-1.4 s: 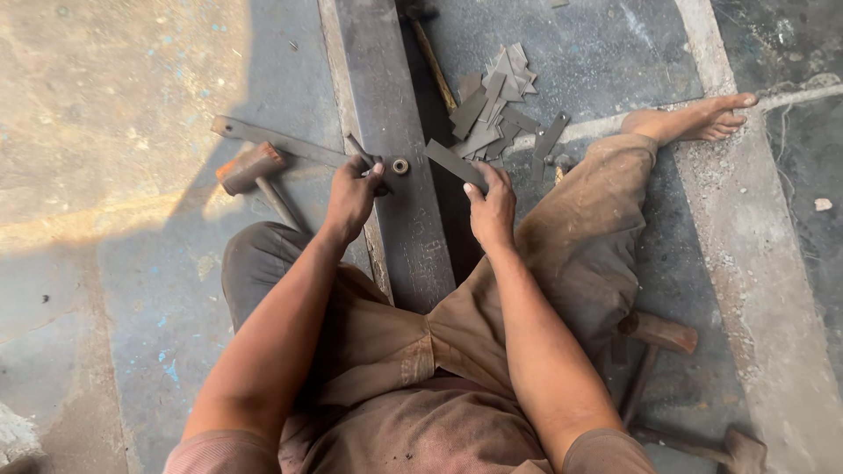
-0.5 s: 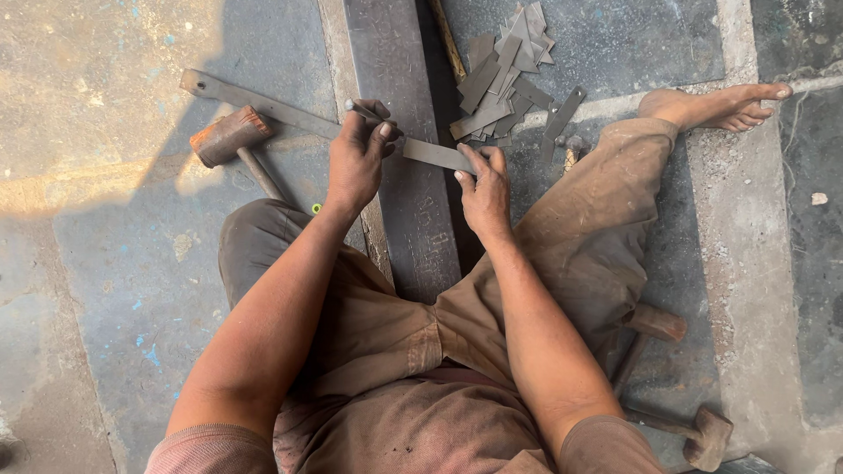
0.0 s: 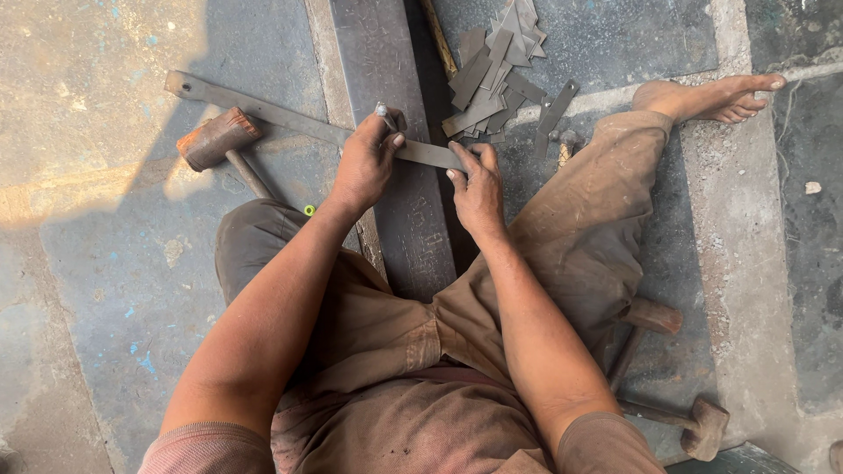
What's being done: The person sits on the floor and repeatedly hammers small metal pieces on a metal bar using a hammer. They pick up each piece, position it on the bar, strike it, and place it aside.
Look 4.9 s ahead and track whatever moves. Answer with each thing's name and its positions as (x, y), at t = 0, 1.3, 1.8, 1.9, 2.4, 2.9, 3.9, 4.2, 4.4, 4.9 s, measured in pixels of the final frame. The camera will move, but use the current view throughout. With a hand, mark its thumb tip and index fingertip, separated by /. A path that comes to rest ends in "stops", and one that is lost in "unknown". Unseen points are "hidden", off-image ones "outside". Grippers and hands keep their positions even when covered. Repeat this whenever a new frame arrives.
ball-peen hammer with patterned yellow handle: (566, 150) (563, 159) (552, 149) (542, 174) (789, 307) outside (492, 166) (453, 142) (458, 153) (462, 293)
steel punch: (387, 120) (395, 120) (407, 117) (413, 120) (424, 125) (422, 126) (381, 105) (383, 101) (372, 98) (361, 95)
small flat metal strip: (429, 155) (442, 158) (447, 154) (446, 153) (451, 152) (449, 154) (402, 121) (403, 123) (400, 126) (392, 111)
left hand: (401, 136)/(399, 121) (404, 141)/(404, 131) (411, 135)/(413, 119) (412, 138)/(413, 119) (417, 139)/(421, 124) (415, 140)/(418, 128) (395, 113)/(386, 108) (391, 114)/(387, 105) (384, 107)/(379, 100) (371, 97)/(363, 86)
right hand: (448, 173)/(452, 144) (556, 177)/(549, 187) (547, 216)/(553, 173) (540, 247)/(552, 192) (830, 363)/(729, 276) outside (501, 227)/(517, 190) (462, 193)/(480, 163) (469, 199)/(485, 174) (461, 317)/(465, 306)

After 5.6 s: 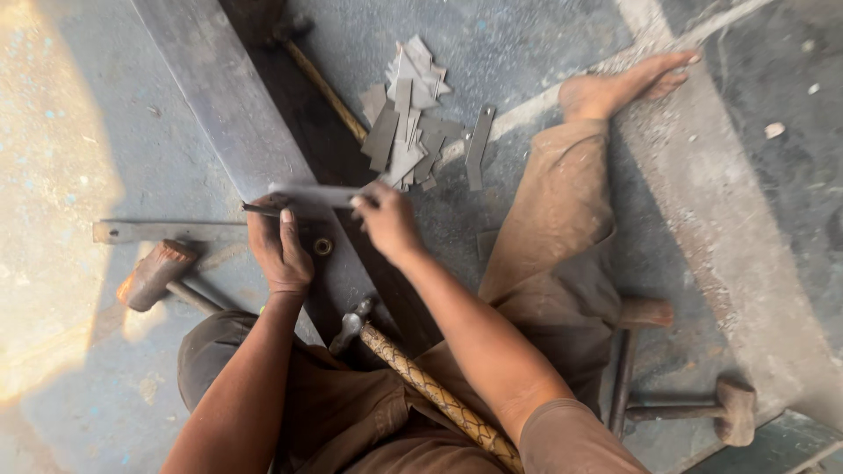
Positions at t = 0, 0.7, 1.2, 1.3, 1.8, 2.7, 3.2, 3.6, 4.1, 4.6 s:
ball-peen hammer with patterned yellow handle: (419, 379) (419, 379) (419, 379) (419, 379) (419, 379) (419, 379) (419, 379) (419, 379) (426, 362) outside
steel punch: (266, 211) (281, 213) (262, 207) (250, 208) (258, 240) (274, 230) (282, 223) (290, 225) (316, 219) (326, 220)
small flat metal strip: (320, 196) (511, 164) stops
small flat metal strip: hidden hidden (421, 184) (410, 187) (375, 204) (375, 201) (375, 204) (372, 205) (383, 203) (386, 201)
left hand: (284, 209)/(281, 199) (298, 211)/(294, 208) (276, 203)/(276, 199) (264, 198)/(256, 190) (282, 237)/(271, 225) (297, 232)/(297, 227) (304, 232)/(297, 226) (308, 238)/(304, 229) (320, 234)/(319, 217) (323, 237)/(321, 211)
right hand: (354, 201)/(355, 202) (397, 173)/(429, 151) (442, 181)/(450, 183) (441, 193)/(453, 180) (393, 223)/(393, 203) (386, 224)/(389, 202) (386, 224)/(388, 202) (391, 229)/(423, 205) (421, 403)/(429, 341) outside

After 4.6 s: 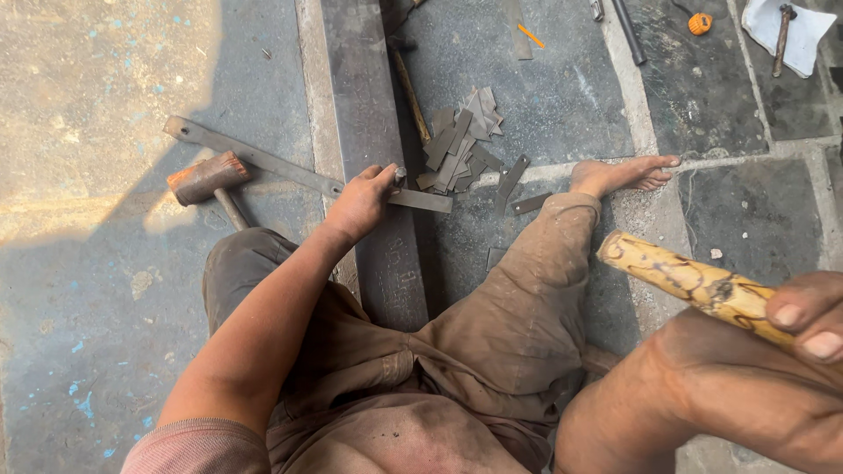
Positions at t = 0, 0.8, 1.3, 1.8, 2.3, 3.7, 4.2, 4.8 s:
ball-peen hammer with patterned yellow handle: (698, 283) (694, 298) (477, 245) (443, 206) (442, 275) (430, 297) stops
steel punch: (398, 176) (397, 179) (362, 156) (376, 155) (338, 150) (356, 159) (357, 155) (348, 161)
small flat metal strip: (420, 200) (420, 200) (394, 133) (347, 178) (362, 179) (530, 193) stops
small flat metal strip: hidden hidden hidden hidden hidden hidden (445, 163) (412, 200)
left hand: (390, 189)/(397, 169) (384, 188)/(397, 163) (378, 167)/(372, 159) (379, 166)/(375, 154) (346, 147)/(337, 143) (371, 165)/(364, 166) (374, 160)/(366, 159) (366, 170)/(356, 157)
right hand: (790, 345)/(830, 320) (648, 304)/(681, 273) (460, 276)/(476, 241) (440, 254)/(458, 222) (442, 303)/(447, 269) (432, 178)/(437, 186) (450, 181)/(452, 177) (444, 201)/(439, 195)

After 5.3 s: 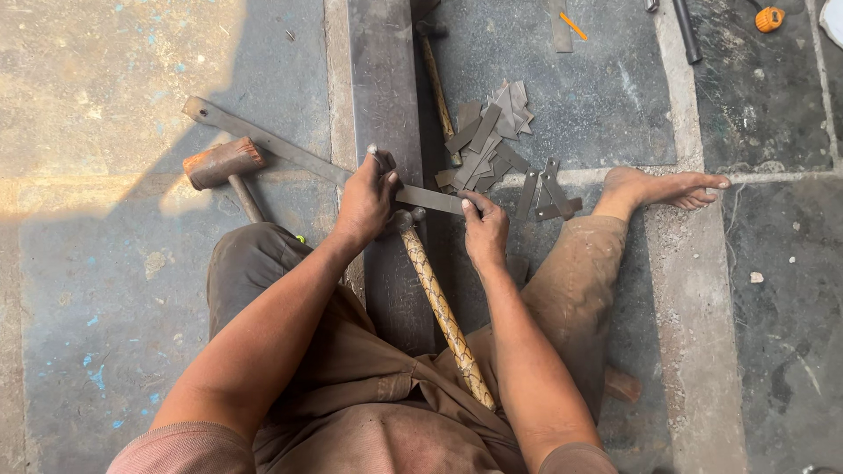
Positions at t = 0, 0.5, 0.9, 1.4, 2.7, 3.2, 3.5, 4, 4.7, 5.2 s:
ball-peen hammer with patterned yellow handle: (441, 309) (441, 309) (441, 309) (460, 273) (745, 295) (486, 233) (532, 224) (497, 219) (470, 225) (444, 212)
steel punch: (377, 158) (387, 164) (387, 161) (399, 163) (411, 175) (412, 173) (414, 173) (417, 174) (379, 155) (363, 144)
small flat metal strip: (429, 200) (430, 200) (433, 200) (417, 198) (432, 203) (433, 204) (431, 204) (433, 200) (359, 159) (384, 151)
left hand: (393, 173)/(387, 161) (398, 181)/(396, 169) (396, 181)/(394, 172) (401, 181)/(403, 166) (396, 189)/(413, 159) (399, 185)/(412, 163) (395, 187)/(412, 164) (393, 190)/(413, 160) (396, 154)/(385, 145) (380, 143)/(373, 138)
right hand: (464, 200)/(461, 193) (464, 201)/(461, 193) (456, 221)/(469, 210) (458, 322)/(467, 292) (593, 334)/(629, 289) (481, 294)/(501, 262) (508, 287)/(539, 249) (487, 292)/(512, 256) (464, 280)/(484, 252) (452, 268)/(467, 243)

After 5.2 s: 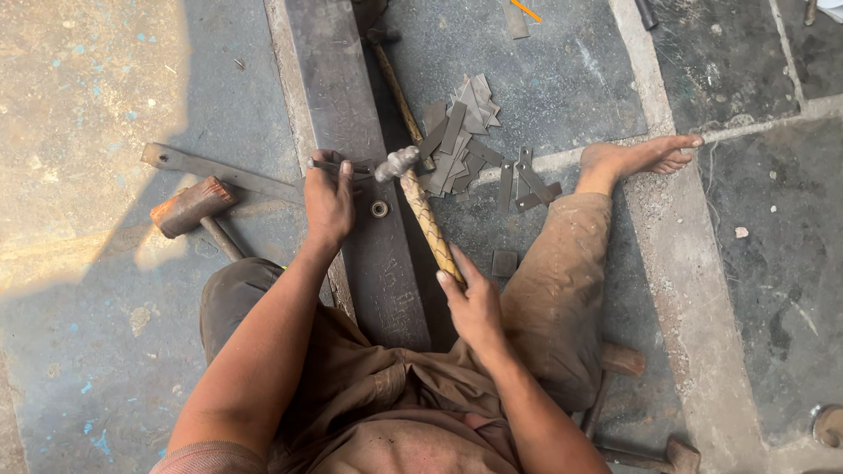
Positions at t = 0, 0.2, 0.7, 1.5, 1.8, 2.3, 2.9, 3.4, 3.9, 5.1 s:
ball-peen hammer with patterned yellow handle: (424, 221) (444, 279) (441, 366) stops
steel punch: (332, 166) (332, 163) (420, 227) (320, 157) (322, 158) (332, 160) (337, 162) (338, 159) (382, 209) (332, 196)
small flat metal strip: (353, 172) (355, 175) (447, 224) (443, 251) (431, 244) (518, 182) (539, 198) stops
small flat metal strip: hidden hidden hidden hidden hidden hidden hidden (450, 168) (469, 255) (404, 228)
left hand: (349, 163)/(341, 159) (343, 161)/(335, 158) (430, 233)/(435, 233) (331, 156)/(317, 173) (333, 160)/(318, 175) (340, 163)/(327, 174) (344, 165)/(331, 173) (345, 162)/(331, 168) (391, 219)/(379, 199) (353, 204)/(346, 190)
right hand: (442, 276)/(452, 247) (468, 321)/(463, 296) (426, 281)/(447, 238) (437, 259)/(445, 257) (433, 254)/(433, 253) (504, 196)/(524, 187) (443, 162)/(436, 147) (454, 184)/(464, 173) (496, 254)/(500, 241) (420, 237)/(427, 218)

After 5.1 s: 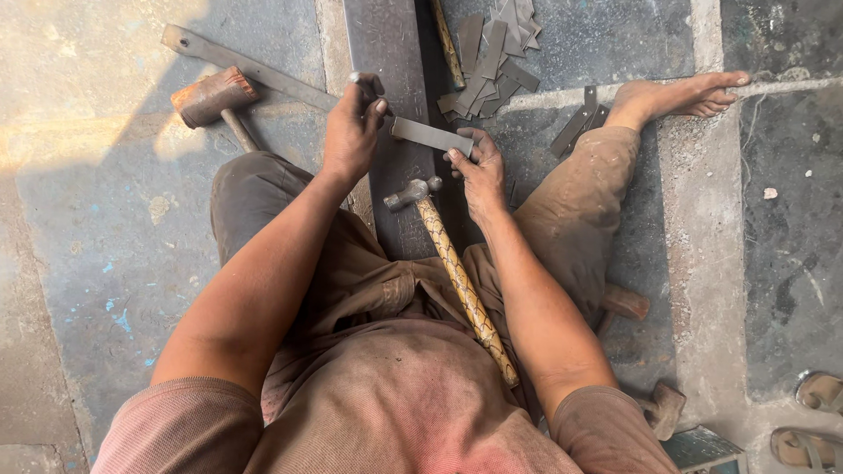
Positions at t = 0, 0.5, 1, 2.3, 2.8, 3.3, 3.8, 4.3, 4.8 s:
ball-peen hammer with patterned yellow handle: (457, 276) (457, 276) (457, 276) (764, 269) (473, 137) (586, 137) (493, 143) (450, 104) (435, 108)
steel punch: (364, 87) (378, 93) (384, 100) (393, 100) (401, 96) (400, 105) (375, 75) (378, 54) (366, 37)
small flat metal strip: (432, 137) (430, 142) (431, 144) (428, 132) (429, 128) (429, 133) (427, 70) (331, 57) (324, 55)
left hand: (384, 98)/(378, 81) (394, 110)/(393, 97) (397, 118)/(396, 104) (397, 116)/(393, 102) (392, 113)/(399, 82) (389, 119)/(398, 93) (380, 91)/(389, 78) (382, 70)/(374, 56) (377, 49)/(369, 46)
right hand: (447, 148)/(456, 130) (448, 156)/(454, 138) (446, 157)/(454, 140) (831, 285)/outside (487, 185)/(502, 123) (539, 167)/(544, 161) (484, 200)/(511, 159) (444, 167)/(462, 125) (435, 165)/(456, 128)

